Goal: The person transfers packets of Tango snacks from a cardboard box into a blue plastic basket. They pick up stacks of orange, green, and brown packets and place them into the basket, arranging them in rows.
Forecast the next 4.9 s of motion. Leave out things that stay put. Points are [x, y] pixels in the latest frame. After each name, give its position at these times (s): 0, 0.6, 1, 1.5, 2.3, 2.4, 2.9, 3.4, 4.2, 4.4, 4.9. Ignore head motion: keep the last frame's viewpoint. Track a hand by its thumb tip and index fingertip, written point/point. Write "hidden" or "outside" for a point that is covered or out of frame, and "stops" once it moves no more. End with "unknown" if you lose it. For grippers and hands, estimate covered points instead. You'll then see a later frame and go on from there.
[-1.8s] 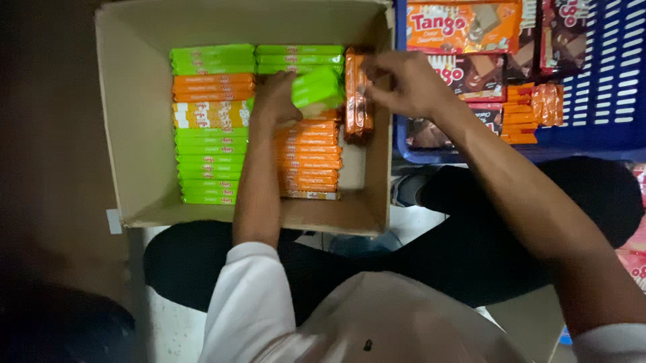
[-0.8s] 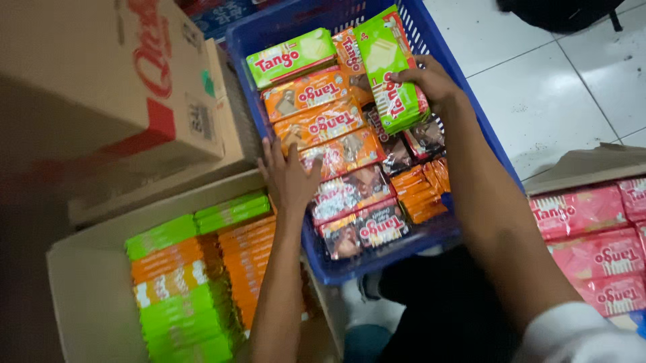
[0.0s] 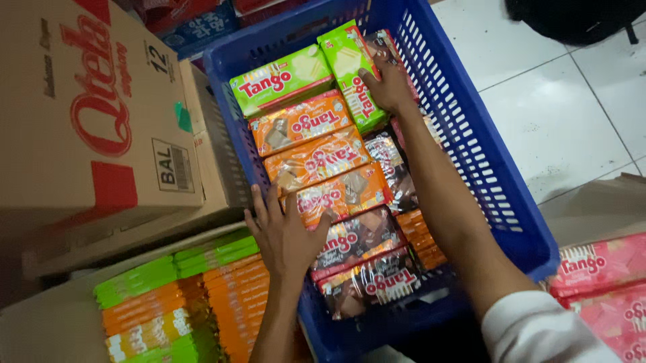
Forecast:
stack of green Tango packets: [215, 252] [215, 252] [215, 252] [218, 249] [208, 275] [182, 298] outside [418, 164] [415, 116] [415, 107] [419, 106]
left hand: [327, 220]/[294, 200] [291, 222]/[266, 216] [250, 279]/[240, 275] [225, 268]/[221, 241] [197, 287]/[199, 271] [188, 307]/[187, 289] outside [323, 252]/[305, 217] [333, 250]/[304, 224] stops
right hand: [356, 71]/[359, 69] [273, 153]/[303, 167] [266, 332]/[248, 320] [255, 312]/[249, 301] [243, 310]/[241, 300] [250, 299]/[242, 287] outside/[272, 300] [439, 183]/[435, 165] [408, 177]/[427, 127] [423, 164]/[418, 132] [405, 170]/[421, 122]

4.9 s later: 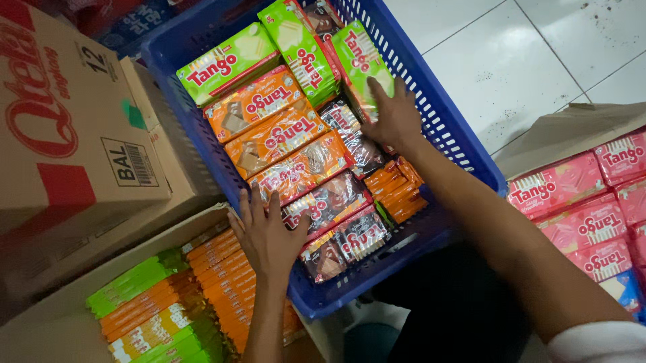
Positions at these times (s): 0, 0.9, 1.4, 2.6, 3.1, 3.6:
stack of green Tango packets: [361, 67] [336, 20] [322, 50] hidden hidden hidden
stack of orange Tango packets: [257, 251] [257, 251] [257, 251] [245, 240] [217, 274] [274, 228]
left hand: [305, 220]/[276, 200] [308, 217]/[277, 197] [268, 213]/[263, 214] [280, 267]/[266, 239] [220, 306]/[220, 279] [278, 277]/[252, 237]
right hand: [363, 133]/[370, 83] [344, 82]/[334, 50] [296, 128]/[292, 118] [263, 283]/[271, 268] [250, 275]/[242, 254] [289, 247]/[276, 187]

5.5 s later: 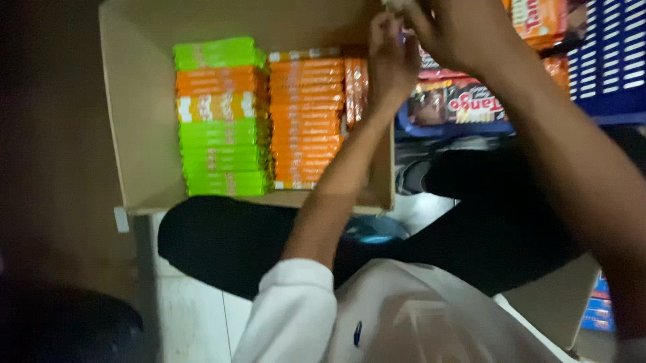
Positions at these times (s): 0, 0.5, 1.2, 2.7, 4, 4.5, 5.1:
stack of green Tango packets: [215, 52] [215, 52] [203, 46] [424, 5] outside outside outside
left hand: [413, 30]/[407, 10] [267, 92]/[254, 68] [263, 53]/[255, 37] outside [456, 67]/[438, 42] [455, 66]/[439, 43] [452, 69]/[437, 49]
right hand: [406, 9]/[420, 18] [364, 104]/[359, 93] [361, 129]/[368, 114] [386, 75]/outside outside [550, 57]/outside [569, 17]/outside

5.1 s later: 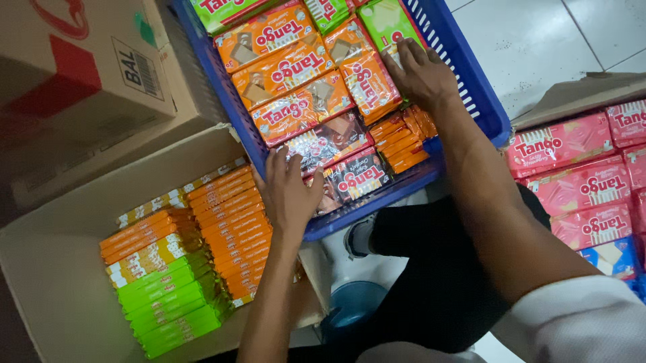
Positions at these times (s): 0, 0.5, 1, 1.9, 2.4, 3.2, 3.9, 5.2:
stack of green Tango packets: [394, 38] [393, 34] [391, 23] stops
stack of orange Tango packets: [139, 235] [139, 235] [139, 235] [129, 241] [131, 238] [134, 223] [380, 90] [330, 80]
left hand: [319, 173]/[300, 162] [316, 169]/[298, 164] [210, 230]/[204, 221] [183, 236]/[170, 213] [190, 235]/[163, 211] [78, 233]/[45, 212] [313, 167]/[296, 154] [293, 169]/[256, 140]
right hand: [399, 85]/[383, 53] [405, 134]/[389, 52] [228, 192]/[250, 191] [246, 253]/[241, 239] [248, 249]/[252, 236] [210, 261]/[173, 179] [387, 111]/[390, 104] [314, 50]/[315, 54]

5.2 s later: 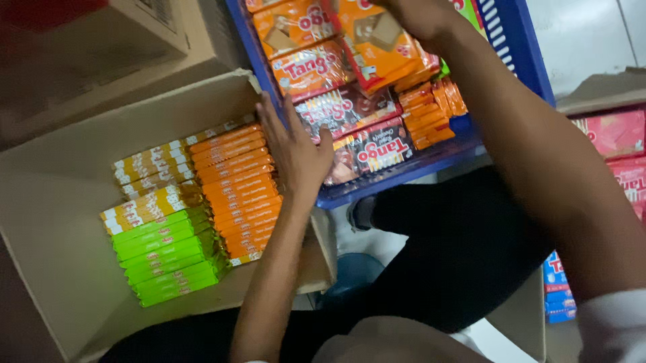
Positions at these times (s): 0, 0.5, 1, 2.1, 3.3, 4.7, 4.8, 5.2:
stack of orange Tango packets: [376, 38] outside outside outside outside hidden hidden hidden
stack of yellow-white Tango packets: [143, 210] [143, 210] [143, 210] [143, 210] [143, 210] [146, 198] [146, 197] [151, 195]
left hand: [320, 134]/[287, 97] [315, 136]/[288, 96] [317, 137]/[288, 98] [325, 136]/[297, 99] [300, 152]/[271, 129] [194, 197]/[168, 168] [188, 197]/[165, 170] [156, 203]/[145, 174]

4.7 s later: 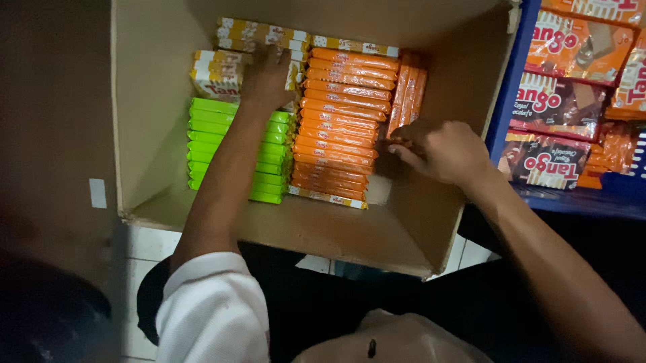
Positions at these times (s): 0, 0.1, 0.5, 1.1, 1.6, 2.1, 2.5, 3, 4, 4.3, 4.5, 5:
stack of yellow-white Tango packets: [242, 77] [243, 75] [249, 77] [437, 30] outside [545, 156] [549, 162] [557, 163] stops
stack of green Tango packets: [240, 118] [240, 118] [240, 118] [240, 118] [240, 118] [240, 118] [240, 118] [243, 124] [238, 113] [238, 114] [246, 109] outside
left hand: [296, 104]/[289, 58] [290, 101]/[286, 58] [254, 88]/[263, 51] [424, 78]/outside [580, 155]/[551, 121] [482, 184]/[484, 121] [447, 192]/[451, 143] [281, 134]/[277, 106] [262, 139]/[278, 96] [265, 119]/[277, 95] [269, 131]/[271, 89] [413, 55]/outside
right hand: [394, 154]/[397, 145] [394, 154]/[398, 145] [395, 153]/[400, 142] [483, 144]/[529, 34] outside [563, 173]/[536, 117] [533, 172]/[528, 125] [462, 124]/[475, 124] [393, 165]/[384, 153] [390, 164]/[383, 152] [387, 161]/[389, 153] [472, 134]/[525, 9]

